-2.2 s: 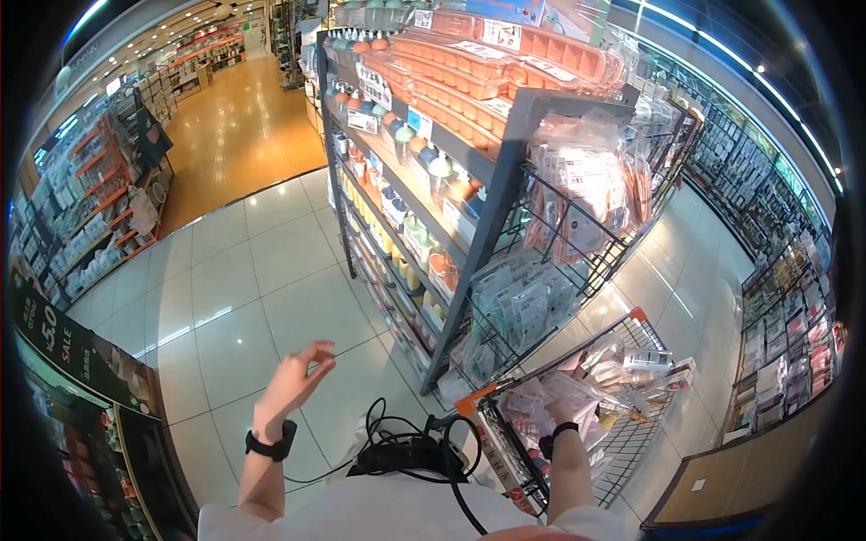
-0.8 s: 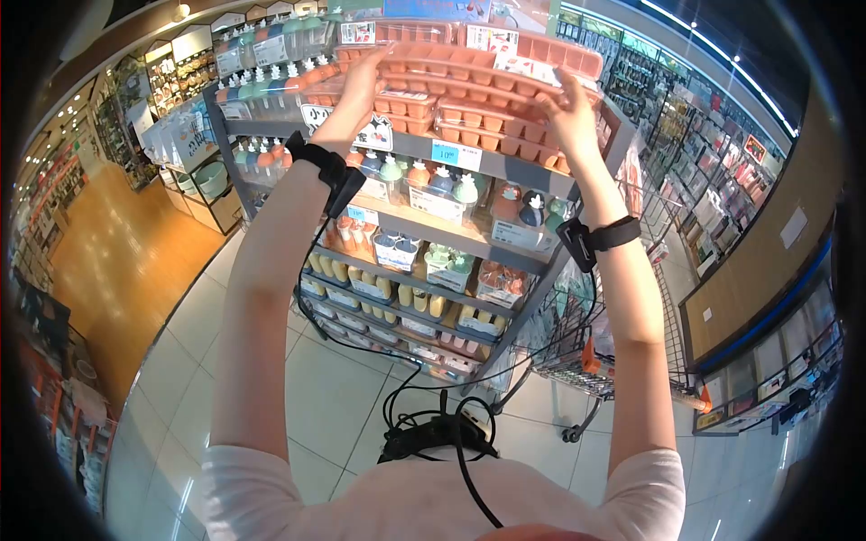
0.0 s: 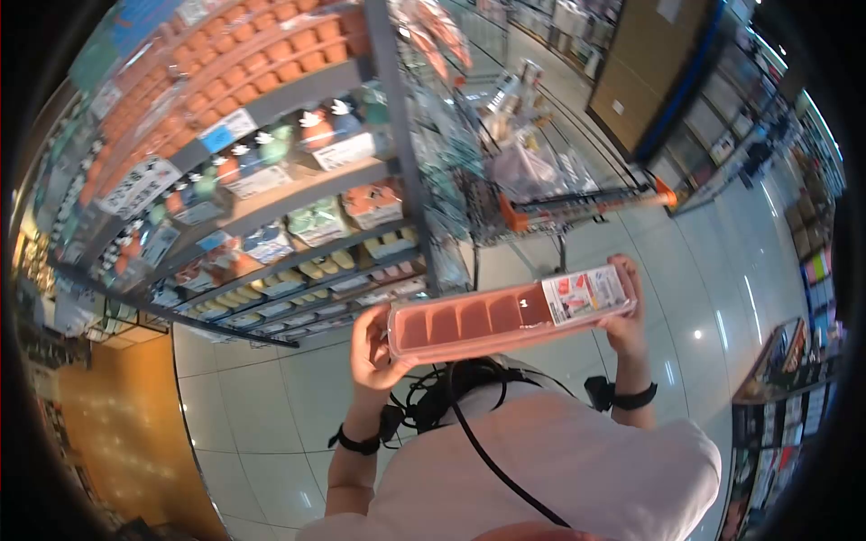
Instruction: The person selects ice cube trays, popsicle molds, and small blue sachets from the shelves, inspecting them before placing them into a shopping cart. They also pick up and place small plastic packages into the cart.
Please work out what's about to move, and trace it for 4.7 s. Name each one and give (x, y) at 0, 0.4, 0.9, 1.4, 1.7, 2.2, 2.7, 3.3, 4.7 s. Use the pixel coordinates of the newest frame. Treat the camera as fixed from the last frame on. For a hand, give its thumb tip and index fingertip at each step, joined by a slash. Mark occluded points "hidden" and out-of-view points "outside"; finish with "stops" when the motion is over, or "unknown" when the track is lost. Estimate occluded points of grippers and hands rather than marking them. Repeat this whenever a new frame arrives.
long orange ice cube tray: (511, 314) (628, 142) (532, 111) (499, 180) (502, 167) stops
long orange ice cube tray with label: outside outside outside outside outside outside outside (340, 97) (501, 148)
left hand: (417, 355)/(375, 298) (291, 333)/(284, 308) (352, 347)/(336, 337) (368, 381)/(346, 381) (292, 278)/(235, 275) (206, 36)/outside (238, 35)/outside (241, 169)/(205, 114) (406, 322)/(380, 313)
right hand: (594, 324)/(613, 254) (680, 146)/(688, 120) (514, 103)/(524, 92) (484, 171)/(489, 170) (494, 121)/(495, 123) (647, 85)/(637, 73) (632, 273)/(627, 266) (539, 241)/(565, 196) (491, 140)/(491, 127)

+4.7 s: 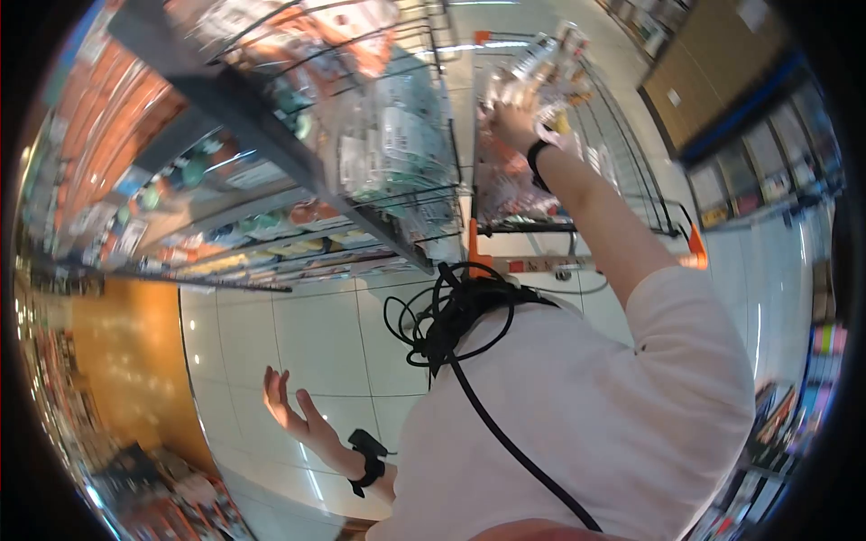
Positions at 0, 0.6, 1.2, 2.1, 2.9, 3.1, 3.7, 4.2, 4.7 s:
six-pack of pineapple-shaped popsicle molds: (237, 162) (237, 162) (237, 162) (235, 166) (216, 202) (220, 215) (240, 265) (346, 349) (554, 285)
left hand: (297, 389)/(276, 373) (286, 392)/(265, 374) (216, 328)/(206, 307) (228, 193)/(231, 187) (203, 219)/(207, 216) (207, 234)/(210, 233) (236, 283)/(229, 276) (307, 328)/(304, 316) (461, 305)/(462, 288)
right hand: (492, 124)/(495, 108) (492, 131)/(492, 117) (602, 411)/(634, 349) (372, 308)/(371, 273) (363, 326)/(365, 292) (322, 299)/(343, 244) (278, 319)/(303, 226) (403, 429)/(440, 332) (602, 311)/(586, 262)

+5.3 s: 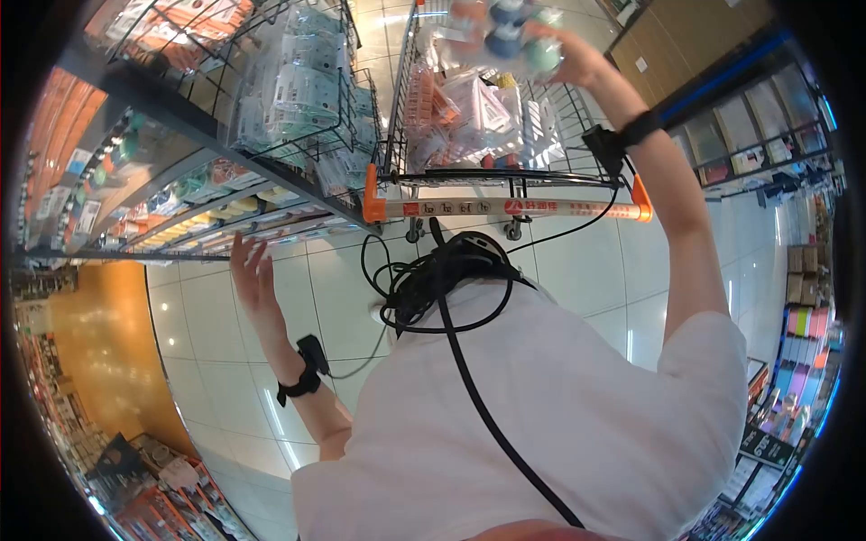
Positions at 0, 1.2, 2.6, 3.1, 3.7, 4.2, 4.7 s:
six-pack of pineapple-shaped popsicle molds: (501, 34) hidden hidden hidden hidden hidden (431, 146)
six-pack of pineapple-shaped popsicle molds: (132, 145) (132, 145) (137, 145) (136, 146) (124, 206) (174, 344) (340, 452)
left hand: (264, 261)/(250, 239) (221, 382)/(215, 370) (148, 318)/(148, 307) (138, 294)/(140, 280) (98, 304)/(101, 289) (142, 351)/(159, 306) (262, 436)/(310, 411)
right hand: (535, 30)/(523, 36) (380, 146)/(380, 111) (128, 172)/(128, 117) (125, 145)/(137, 148) (122, 237)/(127, 242) (174, 412)/(181, 419) (335, 536)/(354, 535)

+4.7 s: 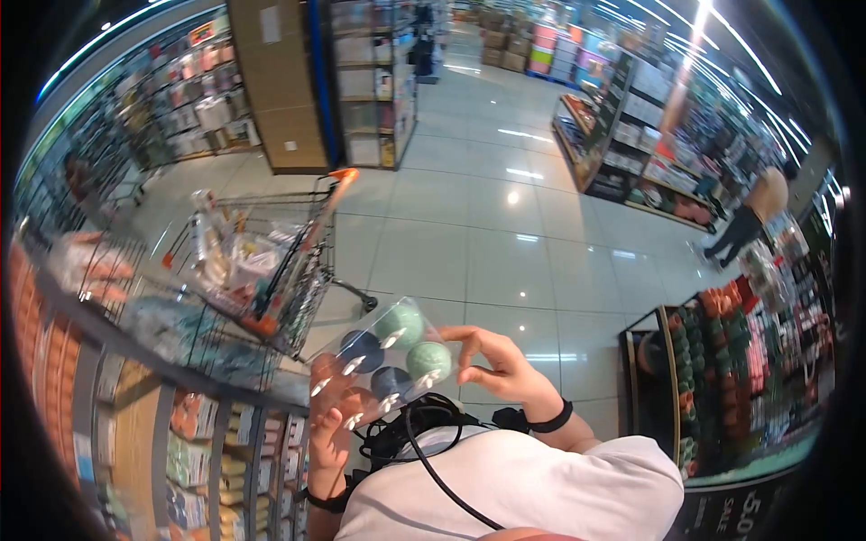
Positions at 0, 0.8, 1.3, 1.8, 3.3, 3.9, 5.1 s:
six-pack of pineapple-shaped popsicle molds: (380, 368) (310, 213) (256, 177) (238, 267) hidden hidden hidden
left hand: (332, 414)/(334, 372) (308, 245)/(272, 236) (227, 271)/(206, 280) (266, 347)/(255, 372) outside outside unknown
right hand: (458, 383)/(465, 367) (349, 211)/(347, 189) (281, 154)/(273, 148) (240, 254)/(243, 258) (235, 478)/(209, 470) (189, 517)/(167, 496) outside

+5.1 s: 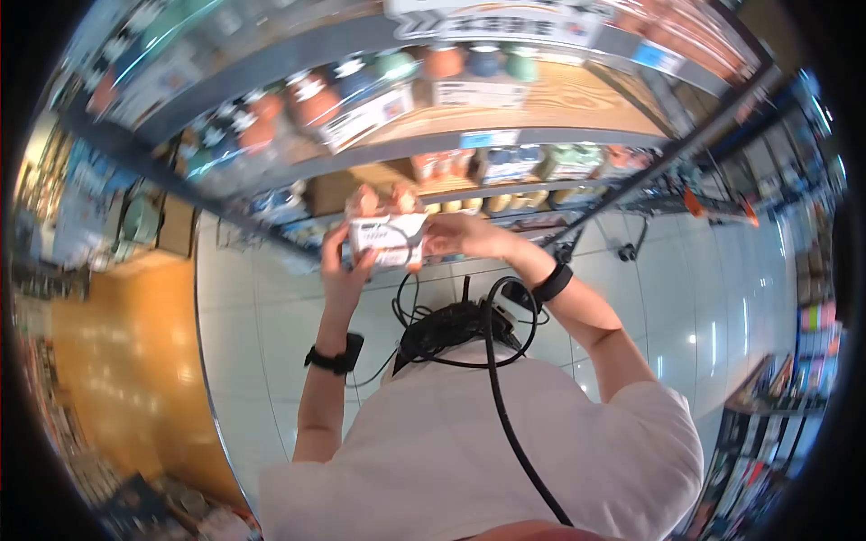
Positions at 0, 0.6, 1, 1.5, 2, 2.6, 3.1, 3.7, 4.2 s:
orange six-cell popsicle mold: (386, 230) (698, 321) (739, 333) (758, 243) (749, 190) (762, 170) (703, 176) (683, 177) hidden
left hand: (370, 253)/(348, 227) (663, 355)/(692, 338) (721, 342)/(761, 305) (752, 254)/(771, 224) (751, 206)/(754, 171) (752, 204)/(751, 167) (737, 228)/(737, 205) (717, 299)/(709, 294) (672, 311)/(669, 294)
right hand: (428, 249)/(417, 229) (714, 353)/(701, 335) (735, 367)/(737, 355) (755, 276)/(766, 267) (775, 215)/(783, 184) (767, 180)/(767, 172) (713, 189)/(704, 170) (691, 186)/(680, 166) (746, 215)/(745, 191)

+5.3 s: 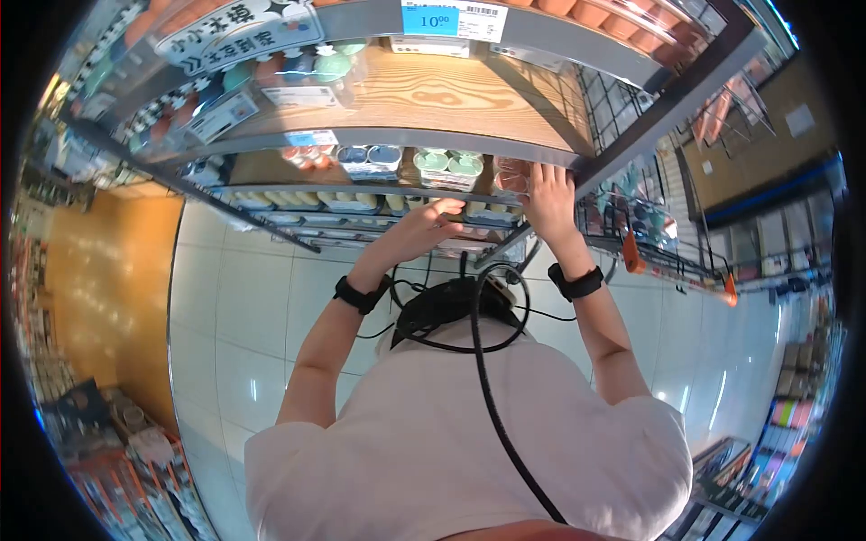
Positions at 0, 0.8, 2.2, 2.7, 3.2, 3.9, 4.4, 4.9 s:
orange six-cell popsicle mold: (517, 177) (549, 250) (739, 313) (746, 219) (675, 231) (716, 299) hidden hidden
left hand: (462, 227)/(462, 206) (473, 257)/(482, 253) (704, 329)/(751, 308) (681, 239)/(688, 201) (643, 320)/(638, 298) (529, 443)/(501, 436) (414, 475)/(388, 467) (348, 408)/(325, 397)
right hand: (524, 198)/(534, 160) (550, 301)/(563, 291) (723, 342)/(751, 311) (742, 235)/(757, 201) (682, 249)/(665, 217) (672, 330)/(680, 297) (505, 291)/(505, 250) (487, 222)/(496, 195)

